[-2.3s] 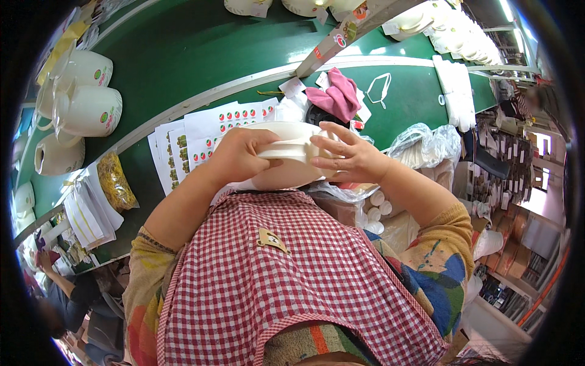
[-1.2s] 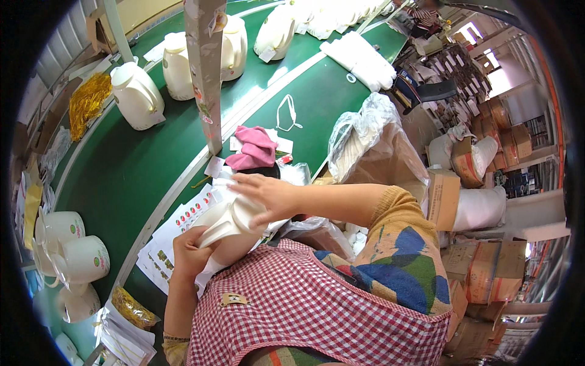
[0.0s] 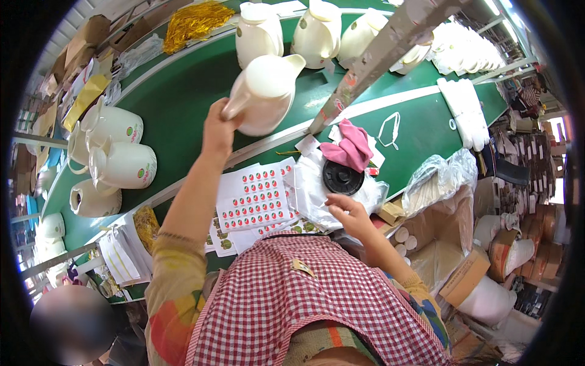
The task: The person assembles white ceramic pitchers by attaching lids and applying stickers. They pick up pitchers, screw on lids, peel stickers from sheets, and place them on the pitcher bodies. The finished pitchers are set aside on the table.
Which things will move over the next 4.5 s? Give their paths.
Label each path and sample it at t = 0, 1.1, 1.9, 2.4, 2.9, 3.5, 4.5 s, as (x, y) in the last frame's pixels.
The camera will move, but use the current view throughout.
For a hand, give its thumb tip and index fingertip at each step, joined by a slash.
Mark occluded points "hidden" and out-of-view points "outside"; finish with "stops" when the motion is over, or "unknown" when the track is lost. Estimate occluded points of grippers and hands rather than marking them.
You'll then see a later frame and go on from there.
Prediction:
white lidded pitcher: (265, 95) (269, 83) stops
white lidded pitcher: (124, 166) (124, 166) (147, 159) (234, 202) (240, 201) (244, 199) (248, 196)
left hand: (242, 114)/(231, 99) (115, 186)/(100, 192) (151, 172)/(147, 170) (230, 213)/(222, 210) (244, 218)/(236, 215) stops
right hand: (329, 210)/(327, 198) (281, 204)/(273, 193) (164, 156)/(152, 117) (259, 193)/(240, 152) (267, 192)/(263, 151) (280, 197)/(267, 149) (283, 169)/(284, 138)

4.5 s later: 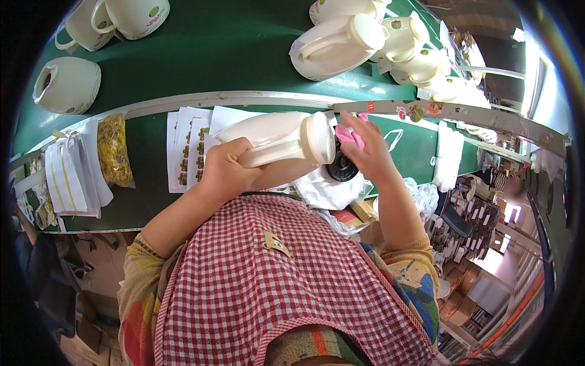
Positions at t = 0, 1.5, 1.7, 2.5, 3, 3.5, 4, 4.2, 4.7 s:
white lidded pitcher: (274, 148) (250, 116) (231, 41) (226, 11) stops
white lidded pitcher: (135, 15) (135, 15) (135, 15) (135, 15) (169, 72) (293, 172) (285, 164) (283, 161) (278, 162)
left hand: (260, 167)/(251, 160) (229, 117)/(228, 119) (195, 41)/(198, 40) (105, 16)/(104, 23) (148, 100)/(148, 112) (283, 184)/(270, 181) (284, 182)/(275, 174) (283, 180)/(276, 171) (289, 183)/(279, 176)
right hand: (338, 141)/(343, 110) (330, 129)/(335, 102) (330, 145)/(326, 132) (292, 184)/(290, 169) (301, 155)/(305, 123) (320, 187)/(331, 132) (315, 188)/(320, 150) (315, 188)/(316, 149) (312, 183)/(320, 137)

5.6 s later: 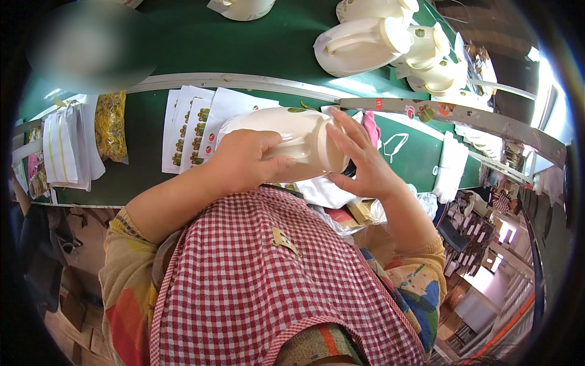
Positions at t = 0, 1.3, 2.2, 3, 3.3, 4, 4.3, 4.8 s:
white lidded pitcher: (283, 144) (286, 146) outside (236, 22) stops
sheet of red and green stickers: (232, 105) (232, 105) (232, 105) (246, 130) (256, 128) (278, 132) (279, 133) (280, 126)
small red and green sticker: hidden hidden hidden hidden hidden (256, 142) (257, 140) (222, 146)
left hand: (289, 164)/(274, 157) (277, 155)/(268, 144) (149, 26)/(152, 33) (216, 145)/(209, 140) (229, 143)/(225, 131) (246, 144)/(244, 129) (246, 146)/(246, 131) (250, 131)/(249, 127)
right hand: (325, 172)/(331, 119) (311, 174)/(308, 137) (293, 145)/(294, 134) (266, 158)/(268, 133) (253, 152)/(255, 137) (254, 146)/(255, 140) (260, 143)/(259, 140) (233, 157)/(232, 150)

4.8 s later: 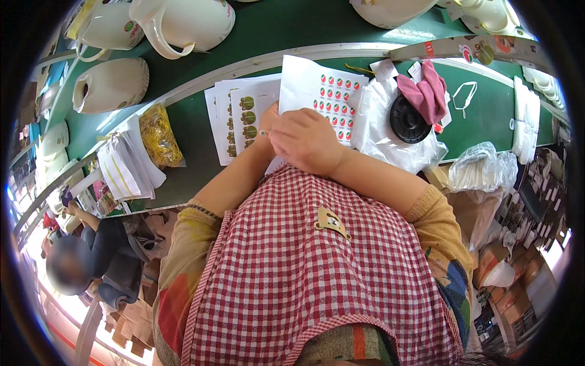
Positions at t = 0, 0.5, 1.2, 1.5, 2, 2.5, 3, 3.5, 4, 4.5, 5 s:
white lidded pitcher: (391, 10) (391, 10) (391, 10) (391, 10) (391, 10) (391, 10) (391, 10) (391, 10) (391, 10) (391, 10) (455, 1)
sheet of red and green stickers: (320, 99) (317, 101) (310, 105) (316, 105) (322, 97) (318, 101) (318, 101) (313, 102) (318, 104) stops
small red and green sticker: (264, 134) (243, 152) (252, 174) (250, 171) (255, 155) (246, 157) (252, 163) (234, 169) (271, 136) (291, 96) (357, 2)
small red and green sticker: hidden hidden (293, 128) (301, 121) (265, 140) (256, 142) (263, 149) (244, 154) (284, 120) (306, 84) outside
small red and green sticker: hidden hidden hidden hidden hidden (298, 125) (303, 132) (320, 118) (332, 86) (363, 78) (379, 104)
left hand: (298, 108)/(297, 104) (293, 131)/(295, 112) (290, 133)/(284, 122) (289, 134)/(285, 120) (288, 120)/(289, 116) (290, 124)/(291, 123) (297, 132)/(295, 126) (270, 134)/(267, 125) (325, 96)/(327, 94) (344, 61)/(343, 53) (418, 4)/(415, 2)
right hand: (280, 141)/(275, 135) (305, 131)/(302, 114) (300, 136)/(299, 127) (308, 125)/(307, 123) (288, 142)/(279, 136) (302, 142)/(305, 130) (306, 138)/(310, 133) (321, 127)/(320, 126) (339, 101)/(342, 94) (368, 81)/(367, 82) (382, 108)/(382, 109)

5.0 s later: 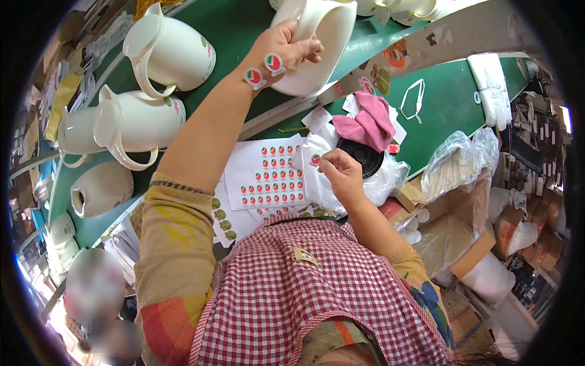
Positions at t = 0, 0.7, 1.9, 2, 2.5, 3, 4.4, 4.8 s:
white lidded pitcher: (313, 44) (266, 155) (270, 154) (272, 152) (321, 13) (357, 20) (362, 27) (362, 27)
white lidded pitcher: (172, 53) (172, 53) (172, 53) (172, 53) (172, 53) (172, 53) (193, 57) (266, 168)
small red and green sticker: (254, 77) (219, 167) (229, 167) (209, 164) (299, 84) (292, 66) (175, 101) (220, 166)
small red and green sticker: (273, 63) (225, 145) (236, 145) (221, 144) (313, 79) (306, 58) (322, 136) (297, 203)
small red and green sticker: (315, 161) (281, 198) (280, 185) (281, 188) hidden hidden hidden hidden
left hand: (312, 45)/(312, 43) (252, 113)/(254, 116) (260, 113)/(265, 115) (261, 122)/(265, 119) (336, 63)/(337, 55) (320, 49)/(317, 32) (197, 42)/(203, 45) (251, 109)/(258, 114)
right hand: (320, 164)/(320, 164) (282, 199)/(282, 200) (284, 188)/(296, 143) (296, 190)/(305, 143) (325, 189)/(324, 174) (319, 181)/(320, 167) (328, 137)/(325, 132) (300, 205)/(296, 198)

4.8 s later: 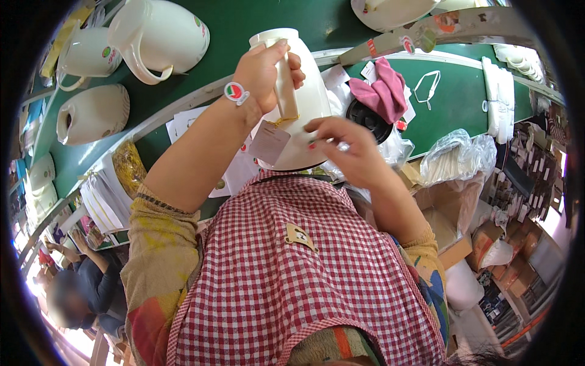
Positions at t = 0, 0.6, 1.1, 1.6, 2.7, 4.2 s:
white lidded pitcher: (289, 101) (292, 103) (291, 101) (293, 102) outside outside
white lidded pitcher: (162, 37) (162, 37) (162, 37) (162, 37) (162, 37) (292, 103)
small red and green sticker: (235, 92) (267, 84) (267, 89) (268, 91) (253, 80) (345, 141)
small red and green sticker: (313, 145) (307, 137) (305, 133) (305, 133) hidden hidden
left hand: (285, 40)/(290, 48) (302, 43)/(306, 51) (301, 44)/(304, 51) (303, 45)/(304, 52) (294, 24)/(289, 10) (295, 46)/(295, 54)
right hand: (317, 148)/(313, 140) (310, 135)/(310, 134) (311, 133)/(313, 129) (306, 126)/(328, 98) (327, 146)/(328, 129) (353, 143)/(351, 135)

